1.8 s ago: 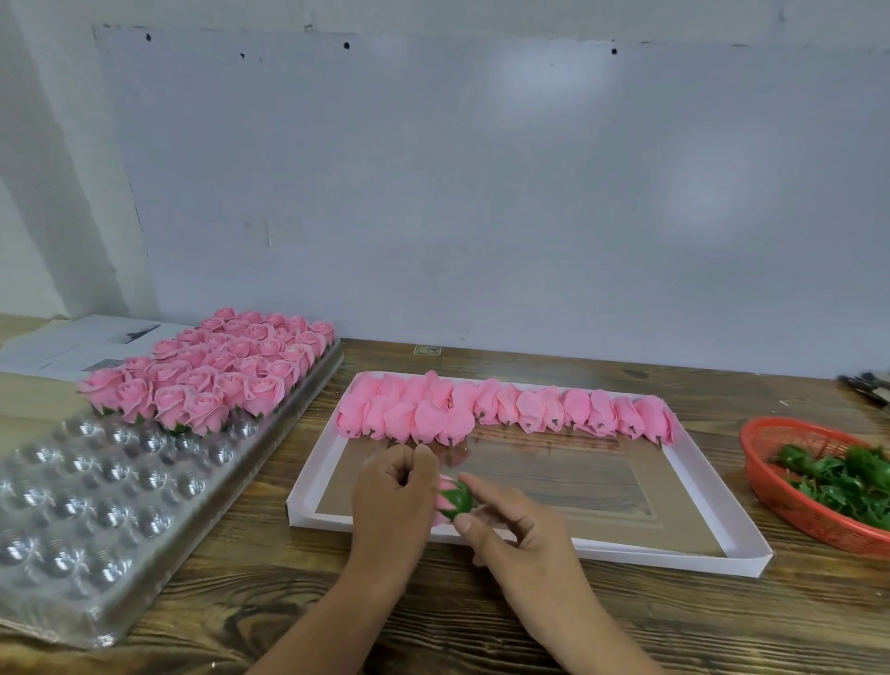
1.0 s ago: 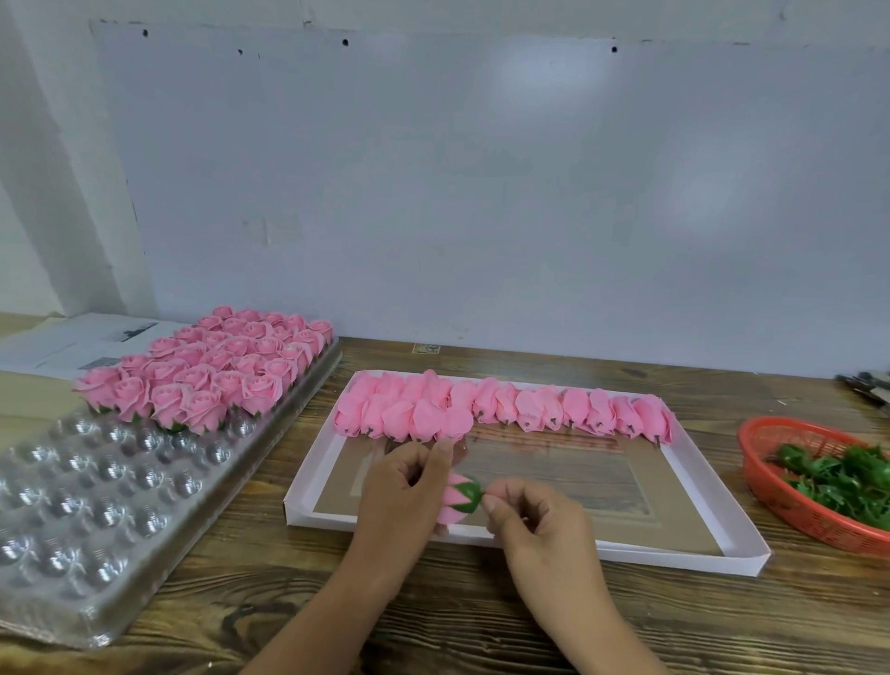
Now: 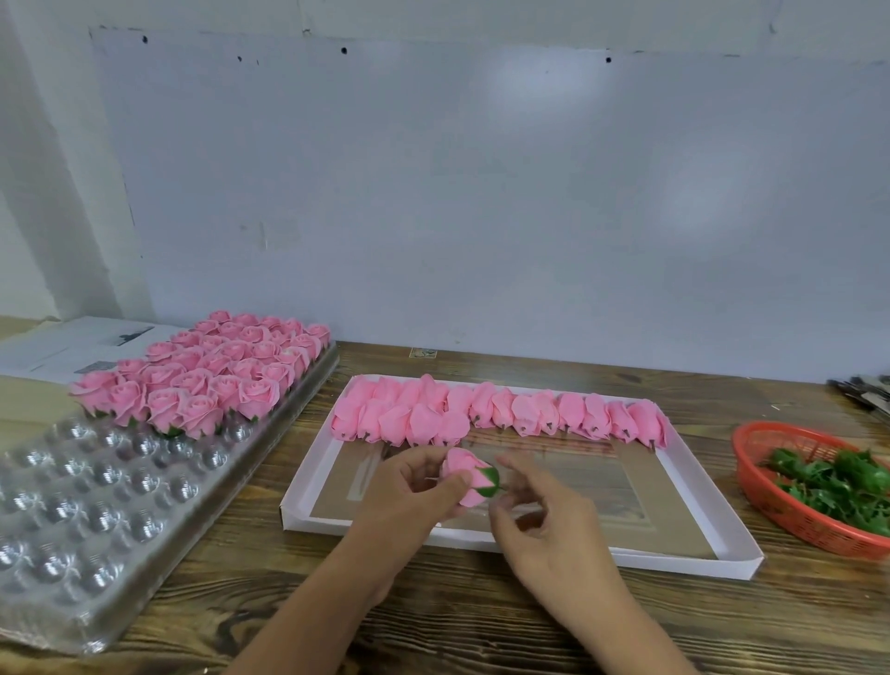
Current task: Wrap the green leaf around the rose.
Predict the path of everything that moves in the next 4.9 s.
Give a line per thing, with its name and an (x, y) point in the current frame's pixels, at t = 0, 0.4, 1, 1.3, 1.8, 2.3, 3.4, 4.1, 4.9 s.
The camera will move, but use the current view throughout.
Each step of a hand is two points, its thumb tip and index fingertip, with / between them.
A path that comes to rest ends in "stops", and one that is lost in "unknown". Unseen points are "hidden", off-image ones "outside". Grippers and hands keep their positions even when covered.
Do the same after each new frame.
pink rose with green leaf base: (469, 477) (485, 469) (452, 506) (471, 490) (457, 504) (483, 491) (495, 467) (428, 430) (227, 412)
left hand: (473, 477)/(479, 459) (492, 493)/(484, 440) (500, 479)/(507, 477) (513, 508)/(505, 453) (502, 508)/(513, 489) (478, 456)/(491, 447) (518, 517)/(498, 432) (450, 459)/(429, 404) (243, 429)/(240, 394)
right hand: (489, 507)/(482, 461) (475, 498)/(473, 466) (442, 548)/(430, 499) (463, 523)/(448, 493) (450, 539)/(436, 496) (455, 520)/(459, 507) (475, 502)/(475, 476) (481, 513)/(491, 454) (500, 508)/(495, 459)

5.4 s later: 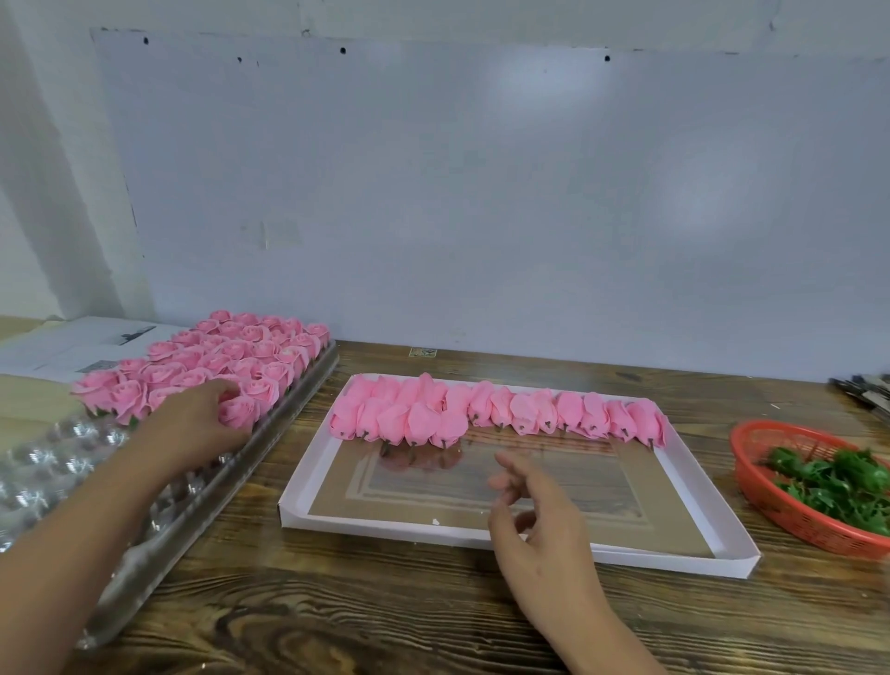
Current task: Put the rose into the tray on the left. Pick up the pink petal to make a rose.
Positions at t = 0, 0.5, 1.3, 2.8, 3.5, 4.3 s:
pink rosebud: (448, 427) (448, 427) (448, 427) (448, 427) (447, 428) (475, 447)
left hand: (246, 434)/(236, 385) (235, 431)/(235, 394) (239, 434)/(229, 385) (485, 548)/(473, 538) (485, 548)/(479, 534) (475, 495)/(477, 495)
right hand: (498, 506)/(487, 457) (499, 506)/(487, 462) (498, 504)/(487, 461) (475, 481)/(471, 459) (455, 447)/(457, 426) (482, 469)/(473, 451)

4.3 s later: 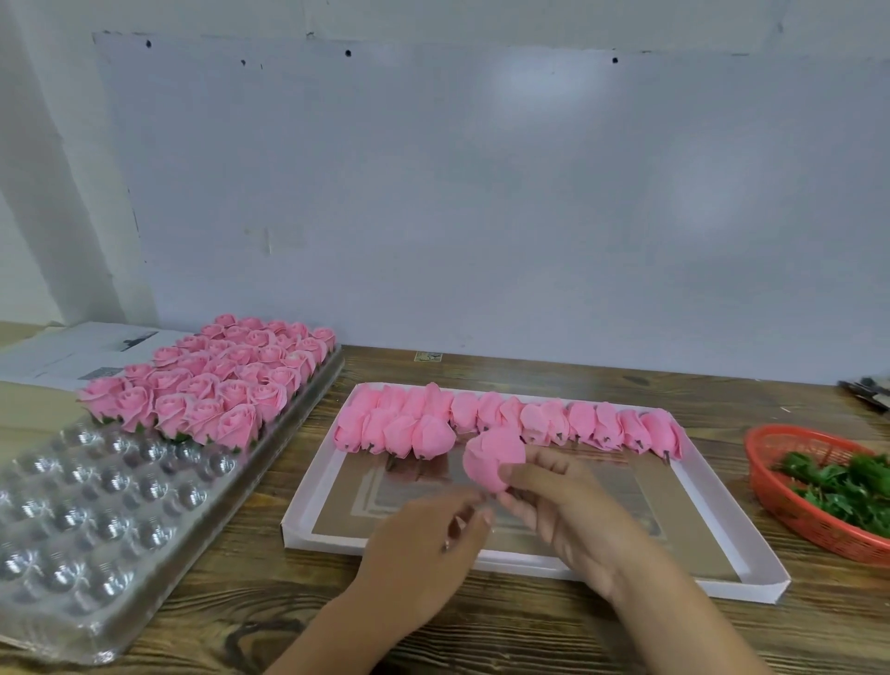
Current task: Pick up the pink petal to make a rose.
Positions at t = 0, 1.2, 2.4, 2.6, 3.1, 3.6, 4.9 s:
pink rosebud: (494, 458) (473, 504) (448, 528) (457, 513) (464, 504) (455, 505) (429, 501)
left hand: (490, 506)/(491, 505) (485, 523)/(475, 471) (461, 469)/(455, 497) (487, 508)/(474, 477) (494, 539)/(483, 461) (465, 482)/(466, 477) (468, 476)/(471, 493)
right hand: (496, 479)/(486, 460) (476, 512)/(474, 484) (450, 503)/(420, 537) (465, 490)/(424, 519) (471, 486)/(434, 500) (461, 490)/(440, 491) (436, 529)/(428, 495)

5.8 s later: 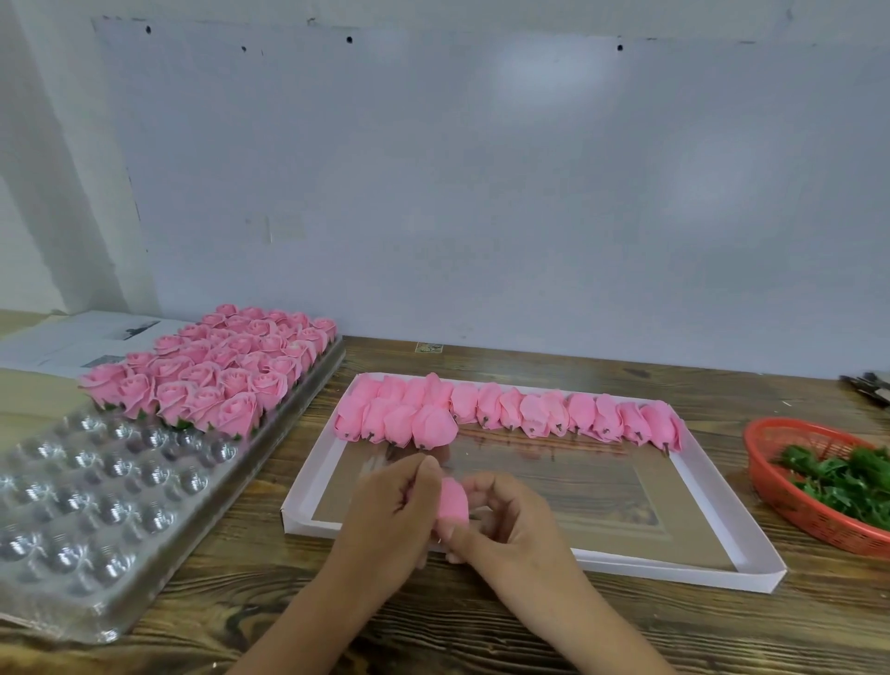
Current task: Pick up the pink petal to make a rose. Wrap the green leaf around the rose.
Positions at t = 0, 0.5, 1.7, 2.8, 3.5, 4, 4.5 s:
pink rosebud: (448, 504) (445, 508) (450, 501) (434, 492) stops
left hand: (430, 457)/(436, 505) (434, 456)/(433, 507) (427, 459)/(441, 498) (407, 450)/(414, 490) (408, 452)/(409, 489) (410, 448)/(415, 488) (410, 451)/(419, 493)
right hand: (434, 525)/(440, 495) (437, 509)/(441, 498) (437, 524)/(446, 501) (765, 477)/(772, 475) (774, 462)/(808, 481) (816, 435)/(839, 459) (822, 427)/(849, 449)

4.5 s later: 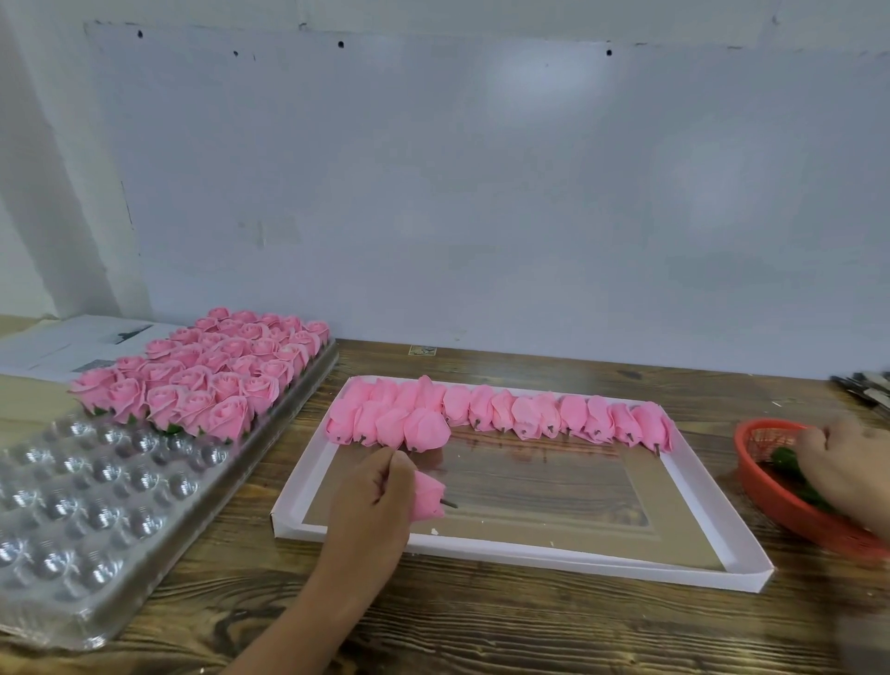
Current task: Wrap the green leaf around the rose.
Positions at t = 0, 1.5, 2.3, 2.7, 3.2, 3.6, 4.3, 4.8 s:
green leaf calyx: hidden hidden (847, 398) (711, 397) (509, 465) (461, 499) (442, 495) (445, 491)
right hand: (809, 427)/(836, 448) (782, 478)/(768, 458) (843, 430)/(833, 401) (687, 395)/(676, 382) (503, 478)/(475, 454) (469, 516)/(437, 476) (452, 509)/(444, 484) (455, 506)/(449, 477)

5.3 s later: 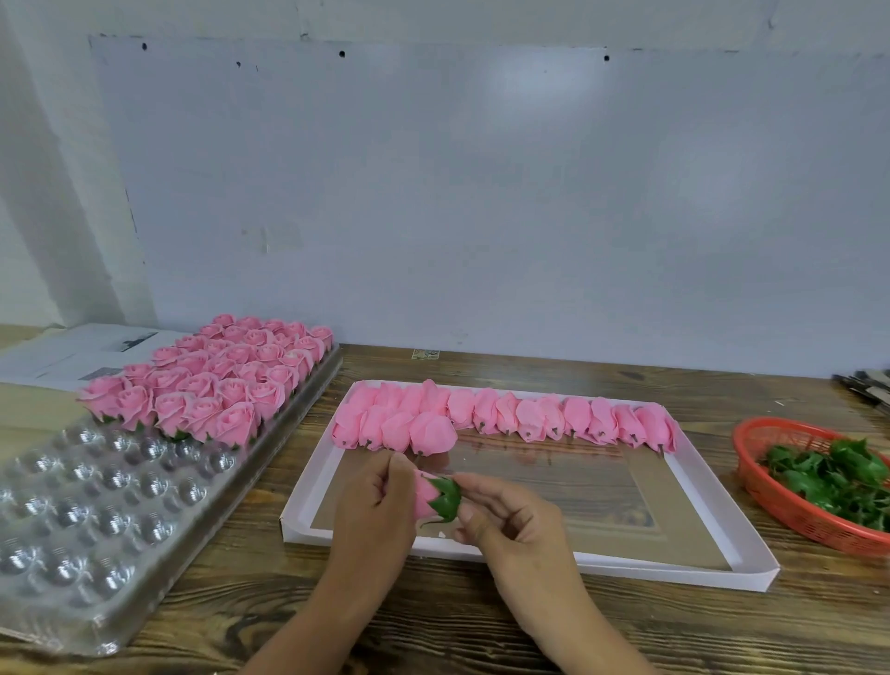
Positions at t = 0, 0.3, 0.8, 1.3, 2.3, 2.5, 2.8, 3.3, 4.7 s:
pink rosebud: (426, 497) (427, 497) (430, 496) (427, 499) (423, 495) (427, 496) (425, 495) (424, 497) (443, 480)
green leaf calyx: (445, 498) (450, 497) (451, 489) (448, 495) (443, 497) (448, 495) (448, 495) (443, 500) (473, 474)
left hand: (401, 459)/(414, 491) (402, 458)/(413, 497) (403, 461)/(415, 496) (401, 460)/(413, 494) (393, 457)/(411, 493) (397, 459)/(406, 495) (396, 461)/(405, 495) (395, 461)/(409, 496) (475, 491)/(468, 474)
right hand: (459, 515)/(449, 485) (464, 511)/(454, 484) (447, 517)/(453, 474) (443, 525)/(448, 485) (440, 529)/(449, 483) (443, 527)/(450, 484) (442, 526)/(451, 487) (438, 531)/(446, 490) (479, 489)/(476, 472)

